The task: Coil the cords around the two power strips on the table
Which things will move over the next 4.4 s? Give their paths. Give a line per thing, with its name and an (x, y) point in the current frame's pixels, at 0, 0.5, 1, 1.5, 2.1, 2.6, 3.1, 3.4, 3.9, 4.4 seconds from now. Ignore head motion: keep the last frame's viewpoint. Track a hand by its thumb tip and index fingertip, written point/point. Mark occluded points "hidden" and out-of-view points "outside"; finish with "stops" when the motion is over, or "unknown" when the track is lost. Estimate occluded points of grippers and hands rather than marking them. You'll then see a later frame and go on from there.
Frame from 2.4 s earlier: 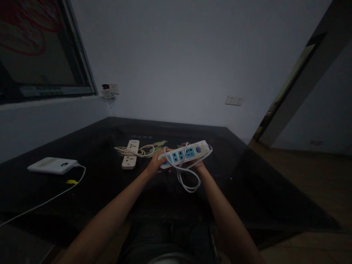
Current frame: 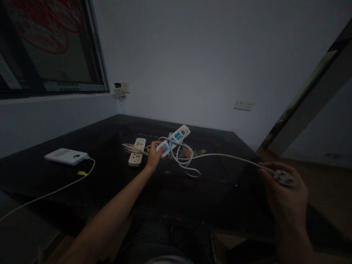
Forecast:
white power strip with blue sockets and cord: (174, 141) (181, 148) (181, 151) (181, 152) (183, 156) (197, 174) (175, 146) (169, 146) (178, 153) (174, 152)
left hand: (165, 146)/(161, 144) (174, 153)/(168, 139) (174, 154)/(168, 138) (173, 152)/(169, 143) (177, 160)/(178, 151) (180, 182)/(186, 167) unknown

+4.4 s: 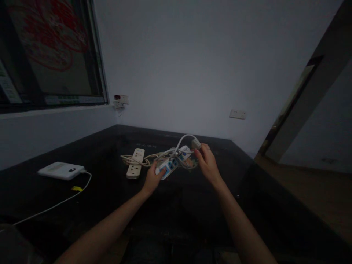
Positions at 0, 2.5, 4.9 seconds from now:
white power strip with blue sockets and cord: (174, 162) (152, 167) (152, 168)
left hand: (166, 167)/(163, 161) (151, 179)/(149, 162) (188, 168)/(194, 166)
right hand: (196, 150)/(193, 150) (166, 166)/(167, 158) (180, 169)/(175, 166)

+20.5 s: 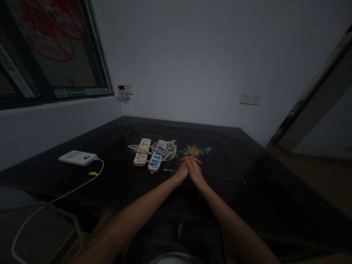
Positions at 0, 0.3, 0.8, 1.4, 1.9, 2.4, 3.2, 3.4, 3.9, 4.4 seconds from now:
white power strip with blue sockets and cord: (158, 155) (158, 155) (158, 155) (158, 155) (158, 155) (158, 156) (163, 156) (175, 161) (193, 173) (191, 174)
left hand: (193, 157)/(200, 164) (192, 156)/(200, 164) (194, 158)/(201, 158) (198, 158)/(199, 155) (154, 144)/(154, 141) (154, 151)/(153, 145) (160, 156)/(159, 146) (172, 161)/(170, 151) (190, 172)/(186, 160) (189, 170)/(185, 162)
right hand: (185, 159)/(181, 161) (185, 159)/(181, 162) (187, 159)/(182, 158) (188, 158)/(186, 151) (177, 157)/(183, 146) (163, 161)/(164, 150) (169, 160)/(167, 154) (183, 165)/(180, 159) (208, 181)/(202, 169) (220, 158)/(215, 155)

